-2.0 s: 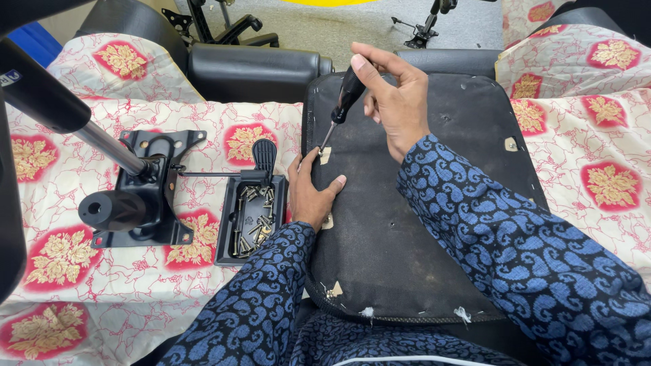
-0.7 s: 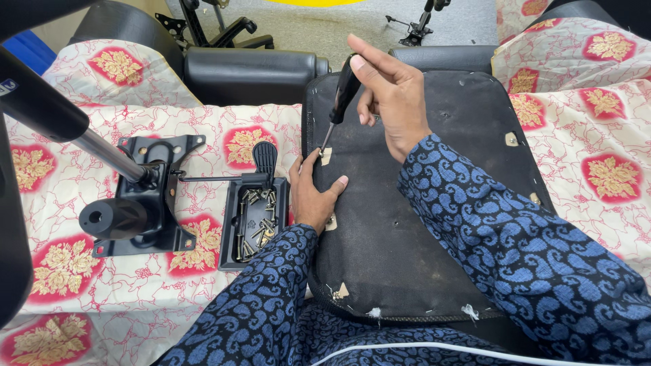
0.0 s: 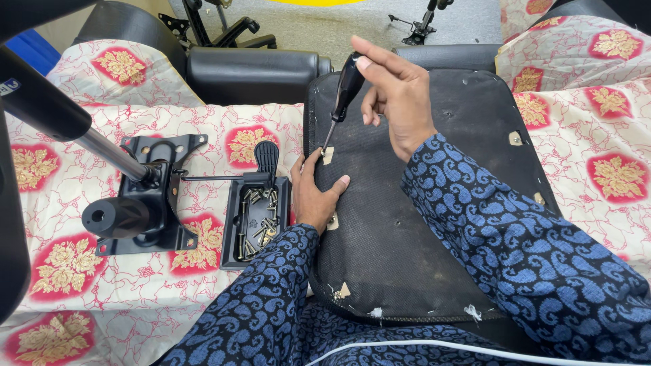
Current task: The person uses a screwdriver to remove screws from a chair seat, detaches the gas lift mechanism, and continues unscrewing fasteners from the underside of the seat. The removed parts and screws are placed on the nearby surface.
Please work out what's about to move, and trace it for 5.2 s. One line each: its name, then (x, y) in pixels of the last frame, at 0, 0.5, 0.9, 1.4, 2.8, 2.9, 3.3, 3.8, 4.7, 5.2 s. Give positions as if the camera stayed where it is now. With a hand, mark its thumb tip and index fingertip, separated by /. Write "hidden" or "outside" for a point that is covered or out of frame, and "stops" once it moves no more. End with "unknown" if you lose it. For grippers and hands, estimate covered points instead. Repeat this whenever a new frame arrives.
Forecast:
right hand: (363, 63)/(354, 43) (363, 61)/(355, 41) (356, 61)/(351, 45) (354, 63)/(348, 51) (357, 70)/(348, 49) (366, 67)/(349, 51) (358, 67)/(348, 51) (353, 70)/(347, 52) (350, 66)/(345, 53) (355, 60)/(351, 43)

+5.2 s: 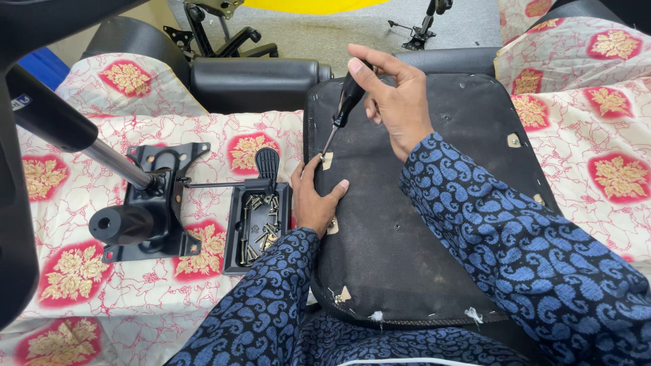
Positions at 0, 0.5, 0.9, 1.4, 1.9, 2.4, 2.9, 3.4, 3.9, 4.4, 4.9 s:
black-handled screwdriver: (344, 111) (346, 113) (342, 114) (341, 117) (340, 113) (338, 113) (330, 113) (338, 110) (339, 108) (344, 109) (344, 109)
right hand: (352, 67)/(348, 50) (360, 68)/(356, 54) (365, 72)/(353, 58) (365, 74)/(343, 58) (360, 68)/(345, 54) (358, 71)/(344, 55) (348, 75)/(338, 53) (357, 67)/(347, 51) stops

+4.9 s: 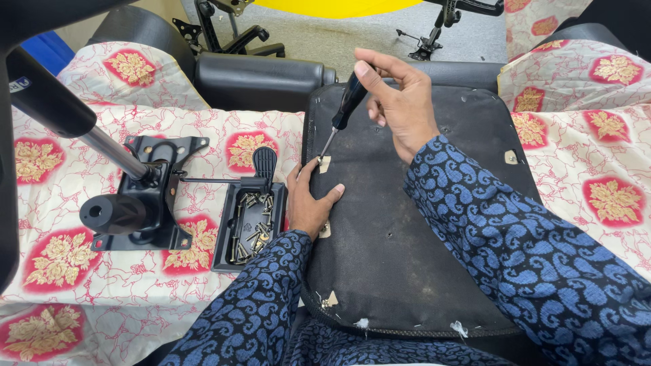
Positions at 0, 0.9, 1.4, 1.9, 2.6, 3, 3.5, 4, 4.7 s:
black-handled screwdriver: (344, 113) (359, 122) (344, 117) (349, 120) (352, 129) (348, 132) (341, 131) (336, 130) (317, 112)
right hand: (358, 69)/(354, 55) (373, 74)/(361, 57) (357, 77)/(341, 60) (359, 78)/(347, 61) (352, 81)/(347, 63) (358, 81)/(348, 62) (351, 81)/(342, 64) (348, 81)/(340, 67) (349, 78)/(344, 59)

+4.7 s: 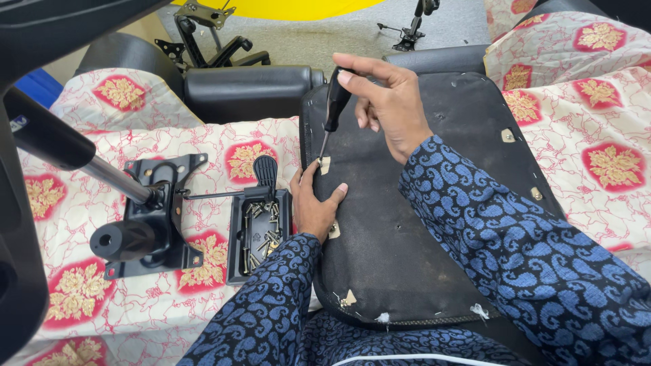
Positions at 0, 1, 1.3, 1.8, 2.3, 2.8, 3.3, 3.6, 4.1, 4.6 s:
black-handled screwdriver: (333, 115) (394, 130) (398, 176) (395, 156) stops
right hand: (344, 81)/(336, 62) (434, 90)/(433, 87) (427, 138)/(429, 141) (345, 155)/(349, 147) (322, 161)/(320, 156) stops

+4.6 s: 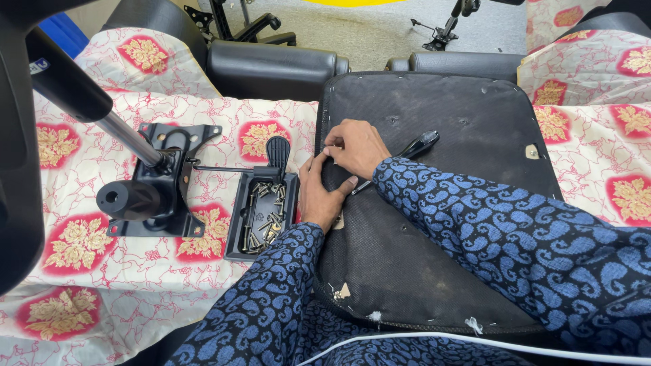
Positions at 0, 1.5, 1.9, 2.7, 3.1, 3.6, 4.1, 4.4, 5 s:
black-handled screwdriver: (408, 150) (408, 150) (408, 150) (408, 150) (416, 192) (421, 285) hidden hidden (384, 344)
left hand: (356, 181)/(325, 152) (357, 180)/(327, 150) (354, 181)/(323, 152) (354, 182)/(323, 151) (339, 193)/(326, 170) (346, 227)/(339, 211) stops
right hand: (331, 150)/(330, 143) (336, 147)/(318, 135) (311, 140)/(307, 128) (399, 121)/(414, 115) (408, 161)/(434, 132) (395, 173)/(428, 126) (379, 170)/(416, 114) (371, 182)/(400, 123) (352, 189)/(352, 170)

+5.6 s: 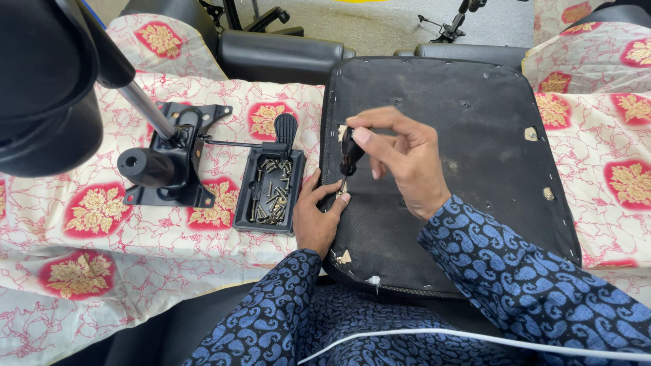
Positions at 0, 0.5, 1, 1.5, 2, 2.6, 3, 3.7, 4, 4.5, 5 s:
black-handled screwdriver: (350, 158) (348, 161) (329, 172) (357, 169) (367, 175) (380, 142) (366, 139) (386, 122) (391, 123) (393, 119) (404, 108)
right hand: (359, 133)/(352, 124) (362, 124)/(355, 114) (354, 122)/(349, 112) (363, 117)/(361, 108) (358, 126)/(358, 115) (371, 136)/(361, 124) (362, 133)/(352, 120) (369, 132)/(355, 123) (362, 132)/(355, 120) (366, 131)/(351, 120) (373, 129)/(357, 119)

